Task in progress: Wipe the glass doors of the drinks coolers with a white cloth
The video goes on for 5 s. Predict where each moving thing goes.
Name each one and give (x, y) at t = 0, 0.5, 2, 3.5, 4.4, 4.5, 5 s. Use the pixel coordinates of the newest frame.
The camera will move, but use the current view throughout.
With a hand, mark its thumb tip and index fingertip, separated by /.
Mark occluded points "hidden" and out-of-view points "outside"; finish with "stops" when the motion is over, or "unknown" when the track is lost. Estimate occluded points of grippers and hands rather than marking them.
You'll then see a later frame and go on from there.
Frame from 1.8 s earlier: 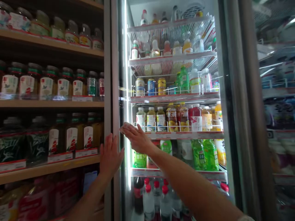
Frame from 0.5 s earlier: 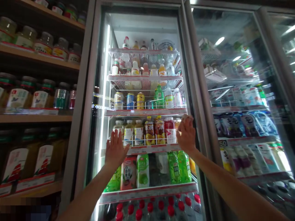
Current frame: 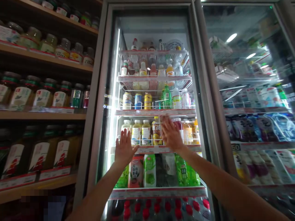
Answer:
white cloth: (165, 120) (168, 130) (186, 148) (183, 153) (149, 141) (145, 156) (142, 163)
right hand: (163, 134)/(160, 124) (170, 144)/(167, 134) (186, 164)/(183, 151) (177, 173)/(175, 157) (151, 167)/(146, 151) (151, 177)/(142, 162) (148, 179)/(136, 165)

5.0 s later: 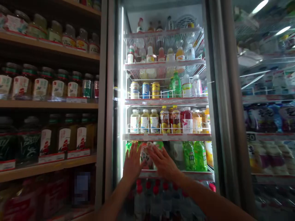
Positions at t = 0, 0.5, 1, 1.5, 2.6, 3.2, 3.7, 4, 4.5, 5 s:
white cloth: (152, 148) (146, 153) (133, 147) (120, 130) (163, 122) (167, 122) (157, 116) (148, 110) (130, 111) (138, 111)
left hand: (145, 159)/(141, 146) (141, 158)/(137, 146) (123, 160)/(119, 150) (111, 160)/(107, 150) (151, 135)/(149, 124) (171, 127)/(171, 118) (160, 121)/(160, 118) (158, 118)/(156, 109) (144, 117)/(139, 109) unknown
right hand: (158, 162)/(147, 149) (155, 164)/(144, 153) (144, 158)/(130, 149) (129, 145)/(117, 135) (168, 132)/(162, 124) (175, 141)/(168, 131) (193, 133)/(195, 122) stops

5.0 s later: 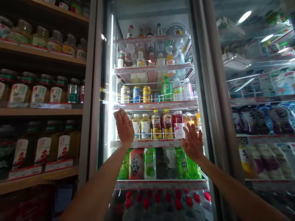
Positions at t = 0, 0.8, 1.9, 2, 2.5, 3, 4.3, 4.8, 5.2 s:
white cloth: (124, 118) (136, 119) (135, 125) (154, 130) (149, 128) (141, 133) (144, 142) (144, 141) (155, 136)

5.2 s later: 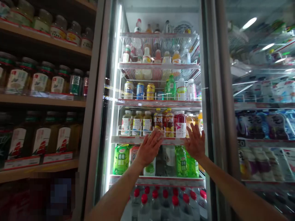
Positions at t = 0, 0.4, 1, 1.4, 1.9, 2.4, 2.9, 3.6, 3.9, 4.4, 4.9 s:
white cloth: (158, 133) (157, 124) (159, 122) (160, 129) (161, 127) (167, 127) (162, 128) (189, 100) (204, 125) (194, 131) (185, 140)
left hand: (153, 144)/(159, 135) (156, 135)/(161, 126) (158, 133)/(163, 125) (157, 140)/(163, 132) (162, 138)/(168, 130) (167, 140)/(172, 130) (152, 139)/(147, 126) (151, 140)/(146, 127) (151, 140)/(146, 127) (151, 147)/(147, 135) (151, 147)/(146, 134)
right hand: (185, 137)/(186, 126) (185, 137)/(187, 126) (185, 137)/(187, 126) (185, 137)/(187, 126) (186, 137)/(187, 126) (185, 139)/(183, 127) (162, 138)/(160, 128) (181, 109)/(181, 101) (194, 129)/(194, 120) (187, 142)/(186, 132) (182, 150)/(179, 140)

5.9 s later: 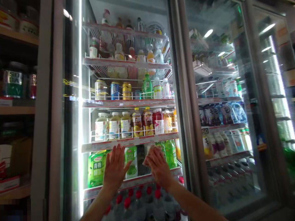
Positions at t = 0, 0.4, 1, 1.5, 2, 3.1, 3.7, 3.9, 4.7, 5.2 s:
white cloth: (152, 155) (169, 151) (151, 166) (144, 173) (138, 175) (161, 158) (180, 173) (182, 165) (152, 177) (122, 170)
left hand: (130, 160)/(124, 147) (130, 160)/(124, 147) (127, 176)/(124, 161) (124, 178)/(122, 164) (119, 183)/(117, 168) (146, 190)/(144, 173) (157, 195)/(155, 177) (157, 196)/(156, 178) (134, 197)/(133, 179) (97, 205)/(98, 187)
right hand: (156, 163)/(150, 154) (167, 160)/(163, 150) (156, 175)/(148, 167) (147, 181)/(139, 174) (142, 186)/(132, 183) (163, 173)/(156, 165) (181, 181)/(174, 173) (183, 175)/(176, 167) (155, 183)/(145, 179) (124, 189)/(115, 179)

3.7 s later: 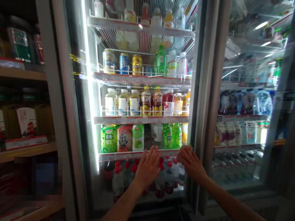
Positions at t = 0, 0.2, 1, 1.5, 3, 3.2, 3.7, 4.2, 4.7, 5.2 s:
white cloth: (184, 153) (187, 147) (157, 152) (130, 143) (114, 126) (127, 106) (140, 112) (153, 109) (166, 95) (184, 86)
left hand: (161, 167)/(160, 153) (161, 167)/(161, 153) (140, 165)/(140, 151) (109, 166)/(109, 153) (93, 145)/(91, 130) (103, 137)/(98, 123) (119, 124)/(114, 112) (119, 123)/(114, 111) stops
right hand: (184, 159)/(178, 152) (186, 155)/(181, 147) (159, 157)/(150, 153) (132, 158)/(124, 149) (117, 136)/(107, 131) (126, 121)/(118, 112) (141, 118)/(133, 112) (158, 114)/(150, 108) (166, 104)/(161, 98) (180, 96)/(177, 87)

